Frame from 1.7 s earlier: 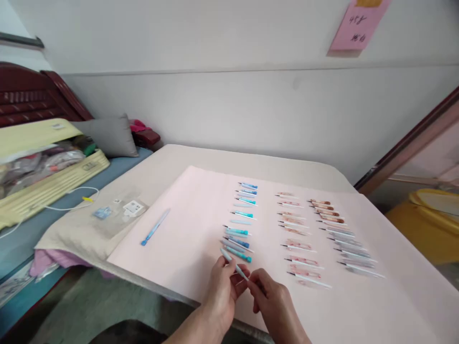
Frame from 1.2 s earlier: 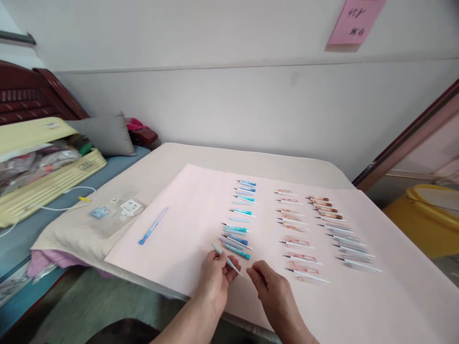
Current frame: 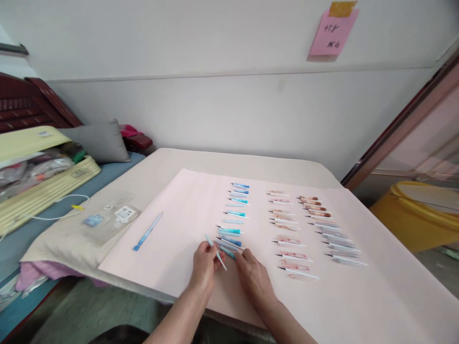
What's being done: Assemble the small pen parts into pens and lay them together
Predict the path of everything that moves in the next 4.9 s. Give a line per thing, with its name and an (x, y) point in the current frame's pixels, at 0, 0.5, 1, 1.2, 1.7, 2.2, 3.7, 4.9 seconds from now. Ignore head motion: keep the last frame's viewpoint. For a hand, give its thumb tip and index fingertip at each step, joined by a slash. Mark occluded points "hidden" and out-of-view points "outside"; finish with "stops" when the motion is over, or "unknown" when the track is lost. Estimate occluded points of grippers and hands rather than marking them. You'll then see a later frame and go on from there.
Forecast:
pale teal pen front barrel with refill: (214, 250) (217, 252) (203, 235) (204, 235) (211, 235) (216, 235) (224, 240) (219, 246)
teal pen rear barrel: (229, 252) (231, 254) (236, 256) (232, 266) (231, 265) (233, 264) (237, 283) (231, 273)
left hand: (219, 241)/(218, 245) (222, 244)/(220, 247) (206, 229)/(207, 229) (206, 229)/(208, 231) (216, 233)/(219, 234) (221, 239)/(226, 240) (227, 242)/(235, 250) (225, 244)/(225, 250)
right hand: (242, 262)/(235, 259) (240, 261)/(234, 261) (239, 264)/(238, 263) (237, 275)/(236, 275) (236, 274)/(235, 275) (238, 274)/(238, 275) (238, 273)/(230, 278) (231, 276)/(228, 281)

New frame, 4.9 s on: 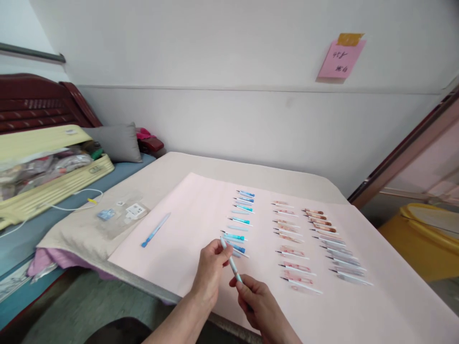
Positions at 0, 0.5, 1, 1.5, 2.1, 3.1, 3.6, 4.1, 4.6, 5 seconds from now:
pale teal pen front barrel with refill: (226, 248) (225, 247) (226, 247) (229, 247) (221, 244) (220, 233) (195, 222) (167, 219) (167, 218) (165, 222)
teal pen rear barrel: (237, 274) (236, 273) (237, 273) (238, 271) (241, 279) (233, 269) hidden hidden hidden (151, 239)
left hand: (232, 246)/(231, 252) (231, 245)/(229, 247) (231, 245)/(229, 249) (236, 250)/(236, 256) (228, 242)/(230, 245) (228, 248)/(231, 243) (191, 232)/(191, 231) (157, 226)/(160, 225) (166, 224)/(167, 224) (210, 239)/(213, 244)
right hand: (236, 277)/(232, 284) (237, 277)/(234, 287) (238, 276)/(235, 287) (240, 274)/(235, 285) (245, 270)/(239, 279) (238, 282)/(238, 277) (246, 277)/(242, 274) unknown

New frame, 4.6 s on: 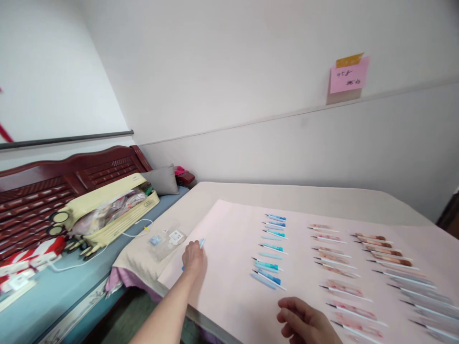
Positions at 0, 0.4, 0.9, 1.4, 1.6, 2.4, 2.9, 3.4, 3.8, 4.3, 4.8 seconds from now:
pale blue pen front barrel: hidden (264, 282) (264, 282) (264, 282) (259, 286) (257, 289) (259, 301) (251, 281) (245, 265) (250, 271) (259, 278)
white pen refill with dark tip: (269, 279) (269, 279) (270, 280) (267, 281) (264, 286) (266, 296) (279, 304) (278, 298) (272, 298) (296, 303) (300, 307)
left hand: (201, 249)/(202, 249) (241, 265)/(244, 269) (254, 286)/(260, 279) (257, 290)/(259, 292) (258, 287)/(259, 291) (255, 288)/(254, 289) (254, 289)/(252, 285) (254, 279)/(251, 279) (246, 263)/(246, 264) (255, 275)/(252, 272) (264, 284)/(262, 280)
right hand: (281, 305)/(278, 306) (297, 297)/(294, 297) (294, 303)/(281, 289) (287, 303)/(279, 299) (281, 304)/(276, 305) (289, 315)/(282, 315) (299, 320)/(293, 327) (302, 324)/(293, 326) (295, 324)/(287, 326) (328, 328)/(317, 325) (334, 330)/(320, 325)

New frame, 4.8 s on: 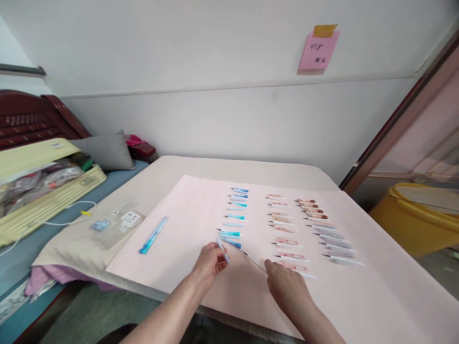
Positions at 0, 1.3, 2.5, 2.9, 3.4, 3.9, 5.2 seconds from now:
pale blue pen front barrel: (223, 249) (215, 245) (218, 247) (228, 251) (223, 251) (220, 253) (188, 233)
white pen refill with dark tip: (255, 264) (244, 259) (237, 263) (238, 262) (234, 264) (231, 262) (207, 237)
left hand: (227, 252)/(225, 248) (219, 247)/(217, 244) (221, 246)/(218, 245) (235, 256)/(233, 255) (232, 255)/(228, 253) (228, 247)/(228, 251) (198, 227)/(198, 229)
right hand: (279, 275)/(269, 273) (266, 269)/(260, 271) (258, 273)/(252, 275) (251, 272)/(246, 271) (243, 271)/(242, 272) (243, 269)/(238, 272) (232, 246)/(230, 247)

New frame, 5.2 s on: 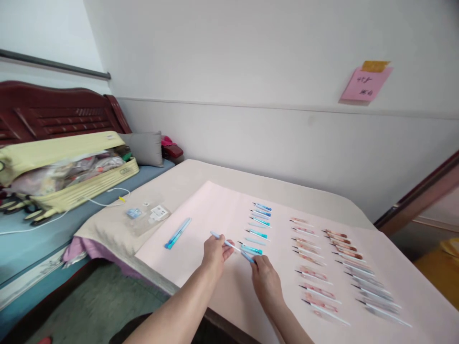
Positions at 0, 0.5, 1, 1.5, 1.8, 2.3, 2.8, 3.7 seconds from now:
pale blue pen front barrel: (220, 239) (230, 243) (242, 249) (255, 257) stops
white pen refill with dark tip: (232, 247) (240, 252) hidden hidden hidden hidden hidden hidden
blue pen rear barrel: (247, 258) (252, 265) (260, 277) (275, 281) (278, 284) (272, 284) stops
left hand: (225, 235)/(224, 237) (237, 239)/(236, 242) (252, 252)/(254, 257) (268, 261)/(271, 265) (269, 264)/(270, 265) (264, 262)/(260, 261) (261, 260)/(257, 256) (262, 261)/(254, 253)
right hand: (255, 262)/(252, 263) (259, 267)/(254, 268) (269, 287)/(263, 288) (281, 288)/(276, 301) (280, 290)/(279, 298) (274, 290)/(272, 300) (273, 290)/(271, 300) (278, 291)/(274, 302)

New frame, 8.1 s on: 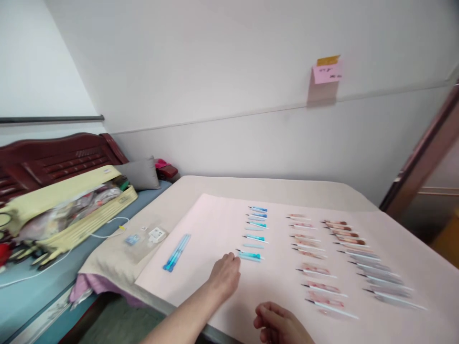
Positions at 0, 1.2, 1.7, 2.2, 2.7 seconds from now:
pale teal pen front barrel: (248, 260) (254, 278) (252, 272) (250, 277) (252, 281)
left hand: (237, 272)/(240, 267) (238, 277)/(248, 277) (240, 272)/(245, 272) (237, 275)/(243, 274) (240, 282)/(248, 280)
right hand: (257, 306)/(261, 315) (265, 298)/(268, 304) (270, 295)/(272, 297) (276, 271)/(271, 268) (270, 259)/(267, 260)

